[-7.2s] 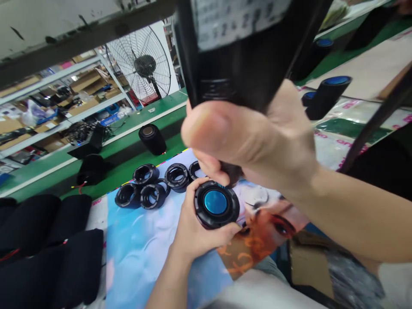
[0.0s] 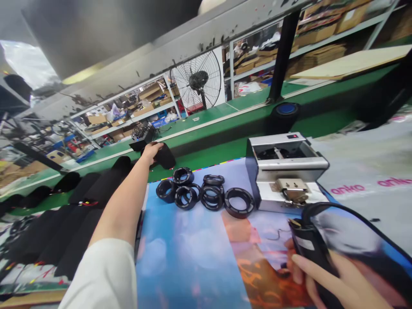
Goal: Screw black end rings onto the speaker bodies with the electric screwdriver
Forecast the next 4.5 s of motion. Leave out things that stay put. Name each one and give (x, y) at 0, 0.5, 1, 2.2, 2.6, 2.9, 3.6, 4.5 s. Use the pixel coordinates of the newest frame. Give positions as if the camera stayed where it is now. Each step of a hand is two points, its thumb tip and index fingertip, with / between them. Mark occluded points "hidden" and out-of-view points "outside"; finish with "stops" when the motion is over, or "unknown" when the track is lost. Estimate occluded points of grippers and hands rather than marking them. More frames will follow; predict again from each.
black electric screwdriver: (315, 262) (317, 264) (212, 196) (225, 198) (236, 214) (224, 207) (234, 219) (248, 225)
black speaker body with silver cone: (164, 155) (156, 152) (157, 234) (198, 247) (184, 253) (162, 256) (180, 253) (205, 246)
black plastic end ring: hidden hidden (206, 198) (216, 208) (224, 212) (234, 203) (218, 216) (230, 235)
left hand: (164, 141)/(161, 142) (161, 150)/(144, 136) (174, 237)/(125, 210) (215, 285)/(193, 219) (200, 281)/(179, 223) (177, 279)/(158, 230) (196, 280)/(175, 225) (228, 287)/(196, 213)
right hand: (288, 249)/(297, 276) (284, 252)/(300, 275) (220, 210)/(212, 187) (224, 218)/(207, 189) (221, 227)/(219, 210) (213, 223)/(213, 202) (222, 220)/(213, 190) (240, 245)/(221, 198)

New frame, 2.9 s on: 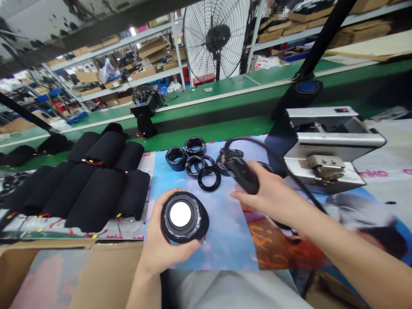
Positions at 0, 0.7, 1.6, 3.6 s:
black electric screwdriver: (246, 178) (283, 185) (307, 191) hidden
black speaker body with silver cone: (183, 217) (202, 216) (234, 211) (238, 217)
black plastic end ring: (259, 174) (257, 183) (274, 202) (240, 219)
left hand: (199, 238)/(178, 193) (220, 240)/(195, 190) (260, 248)/(225, 180) (282, 278)/(227, 185)
right hand: (232, 192)/(231, 173) (279, 184)/(245, 158) (310, 210)/(255, 166) unknown

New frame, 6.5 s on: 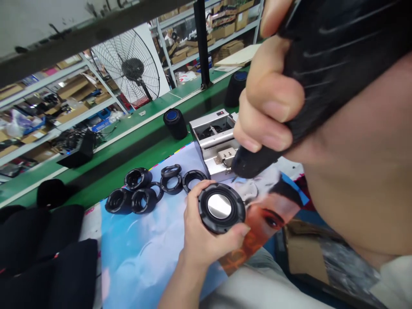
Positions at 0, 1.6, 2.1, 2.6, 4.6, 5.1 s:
black speaker body with silver cone: (220, 208) (219, 206) (218, 208) (210, 202) hidden (212, 201)
black plastic end ring: (221, 208) (221, 208) (222, 210) (215, 203) hidden (214, 202)
left hand: (246, 223)/(209, 184) (246, 224)/(211, 184) (248, 223)/(218, 188) (234, 209)/(204, 180) (229, 209)/(205, 190) (236, 216)/(202, 180)

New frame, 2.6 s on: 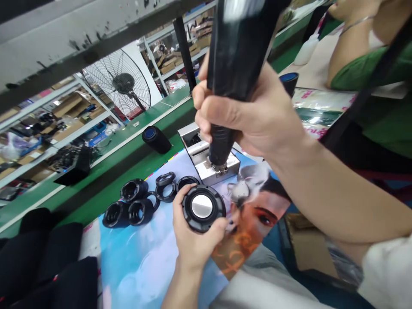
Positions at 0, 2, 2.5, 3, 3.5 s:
black electric screwdriver: (235, 69) hidden (214, 115) (238, 90) (241, 94)
left hand: (222, 213)/(192, 188) (220, 213)/(196, 196) (226, 220)/(192, 188) stops

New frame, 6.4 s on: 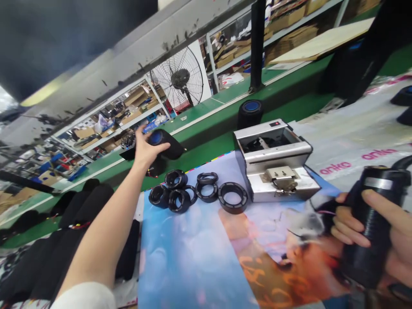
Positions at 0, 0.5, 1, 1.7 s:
black electric screwdriver: hidden (306, 211) (271, 207) (226, 173)
black speaker body with blue cone: (165, 144) (195, 233) (213, 243) (220, 258)
left hand: (171, 144)/(147, 125) (213, 254)/(167, 210) (226, 296)/(194, 208) (236, 300)/(191, 226)

